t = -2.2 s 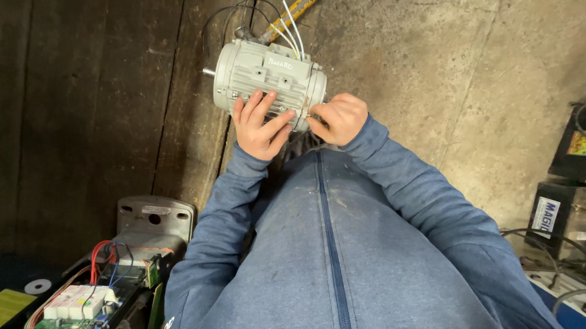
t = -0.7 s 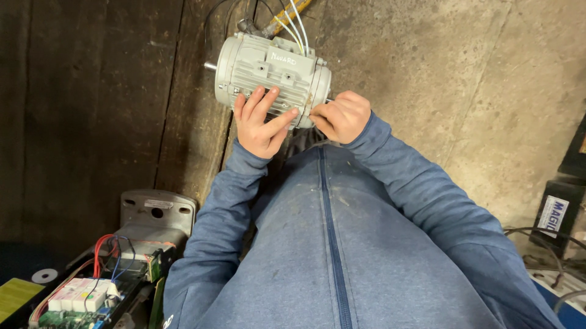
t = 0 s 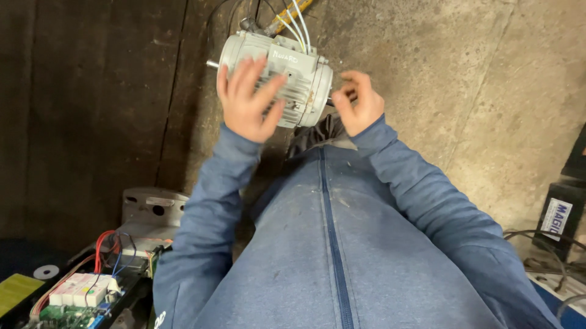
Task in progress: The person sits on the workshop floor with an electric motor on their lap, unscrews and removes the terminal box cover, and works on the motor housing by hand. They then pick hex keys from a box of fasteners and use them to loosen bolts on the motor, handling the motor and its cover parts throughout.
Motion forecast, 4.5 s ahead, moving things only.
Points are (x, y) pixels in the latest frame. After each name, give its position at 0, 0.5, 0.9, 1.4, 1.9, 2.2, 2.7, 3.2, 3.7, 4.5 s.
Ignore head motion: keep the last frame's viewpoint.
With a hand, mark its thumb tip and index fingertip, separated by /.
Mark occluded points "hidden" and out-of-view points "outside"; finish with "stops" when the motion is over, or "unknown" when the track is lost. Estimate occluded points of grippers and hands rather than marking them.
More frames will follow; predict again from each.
grey electric motor: (275, 80) (272, 84) (262, 129) (257, 128) (265, 105) stops
left hand: (282, 100)/(283, 76) (293, 79)/(283, 58) (245, 145)/(208, 125) (229, 144)/(201, 125) (227, 133)/(189, 138) outside outside outside outside outside
right hand: (336, 92)/(346, 74) (325, 114)/(330, 103) (321, 139)/(317, 130) (307, 117)/(297, 111) (316, 103)/(306, 102) (391, 2)/(373, 9) outside outside outside outside

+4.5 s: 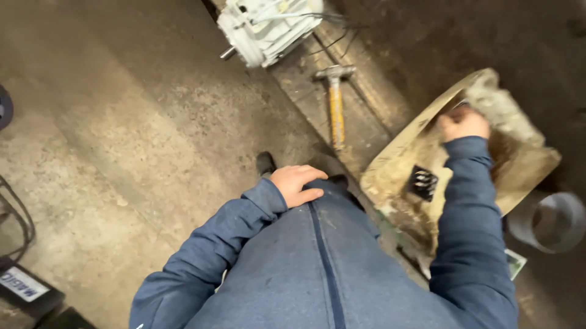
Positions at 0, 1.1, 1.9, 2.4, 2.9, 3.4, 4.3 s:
grey electric motor: (270, 26) (270, 26) (270, 26) (270, 26) (270, 26) (270, 26) outside
small silver bolt: hidden (269, 166) (281, 168) (255, 159) (232, 161) (252, 151) (223, 70)
left hand: (320, 194)/(324, 177) (263, 168)/(263, 162) (274, 165)/(279, 175) (249, 155)/(255, 174) (232, 155)/(237, 172) (242, 146)/(247, 157) (213, 70)/(220, 80)
right hand: (440, 116)/(449, 114) (270, 169)/(274, 159) (279, 167)/(286, 156) (255, 162)/(257, 155) (233, 165)/(233, 158) (268, 147)/(271, 137) outside

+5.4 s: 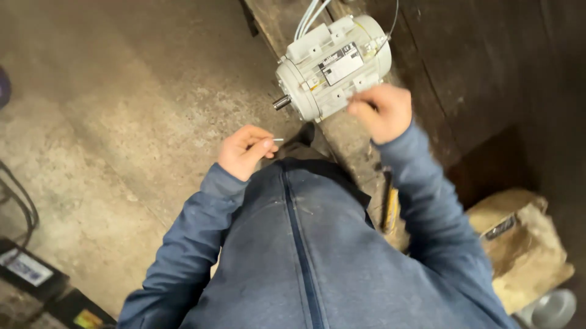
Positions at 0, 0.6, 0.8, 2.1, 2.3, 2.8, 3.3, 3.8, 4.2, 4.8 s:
small silver bolt: (277, 140) (322, 131) (318, 115) (291, 121) (290, 121) (284, 106) (314, 107) (321, 109) (283, 114) (296, 101)
left hand: (267, 142)/(270, 139) (313, 132)/(314, 131) (306, 115)/(309, 114) (283, 118)/(287, 117) (281, 118)/(285, 117) (280, 112)/(278, 106) (303, 128)/(308, 116) (306, 71)/(329, 64) (305, 77)/(327, 80) (310, 75)/(327, 80)
right hand: (350, 107)/(352, 99) (321, 131)/(321, 117) (311, 114)/(318, 106) (308, 76)/(311, 69) (313, 76)/(316, 72) (314, 99)/(317, 94) (312, 123)/(319, 114) (314, 111)/(327, 109) (276, 122)/(284, 125) (296, 97)/(301, 103)

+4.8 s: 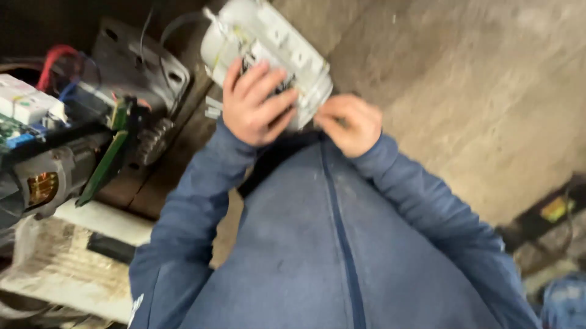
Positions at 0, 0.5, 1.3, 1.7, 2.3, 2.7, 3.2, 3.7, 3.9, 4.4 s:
grey electric motor: (266, 64) (269, 67) (269, 66) (270, 66) (270, 66) (270, 66) (270, 67) (253, 67) (258, 65) (263, 58)
small silver bolt: (321, 117) (306, 109) (305, 106) (305, 107) (304, 106) (304, 105) (304, 106) hidden hidden hidden
right hand: (318, 119)/(324, 114) (307, 116)/(316, 111) (305, 110)/(312, 101) (301, 115)/(313, 109) (304, 112)/(313, 105) (304, 111)/(314, 104) (304, 111)/(312, 108) (306, 119)/(312, 112) (308, 116)/(317, 112) (320, 106)/(329, 104)

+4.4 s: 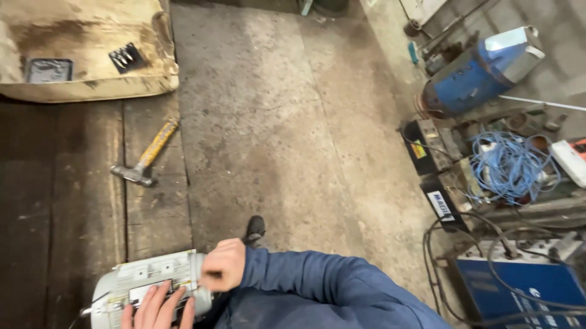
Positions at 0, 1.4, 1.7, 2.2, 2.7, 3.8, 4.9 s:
left hand: (189, 299)/(179, 291) (187, 298)/(178, 289) (187, 298)/(178, 287) (189, 298)/(179, 288) (187, 301)/(175, 291) (184, 298)/(176, 287) (178, 290)/(167, 280)
right hand: (202, 279)/(205, 272) (199, 289)/(184, 270) (199, 291)/(182, 270) (198, 291)/(182, 270) (197, 289)/(185, 266) (195, 288)/(198, 277) (203, 251)/(203, 245)

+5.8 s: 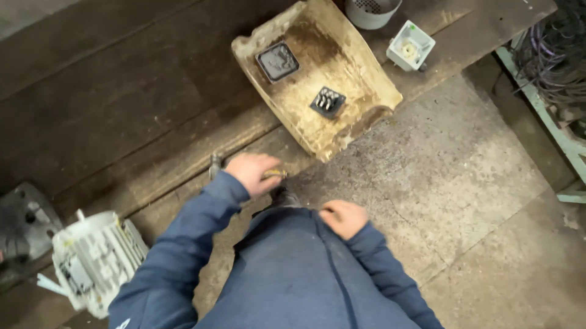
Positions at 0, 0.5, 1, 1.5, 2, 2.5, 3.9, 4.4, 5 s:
small silver bolt: hidden hidden hidden hidden hidden hidden (349, 53) (349, 72) (350, 64)
left hand: (278, 180)/(280, 164) (300, 113)/(299, 105) (332, 112)/(320, 103) (328, 106)/(317, 98) (278, 54)/(275, 48) (279, 62)/(277, 62) (343, 56)/(339, 55) (343, 71)/(340, 69) (351, 61)/(346, 57)
right hand: (322, 213)/(324, 208) (364, 85)/(365, 81) (298, 62)/(290, 58) (291, 56)/(285, 56) (295, 55)/(293, 53) (314, 43)/(307, 36) (353, 51)/(348, 48) (354, 70)/(349, 71) (354, 69)/(349, 68)

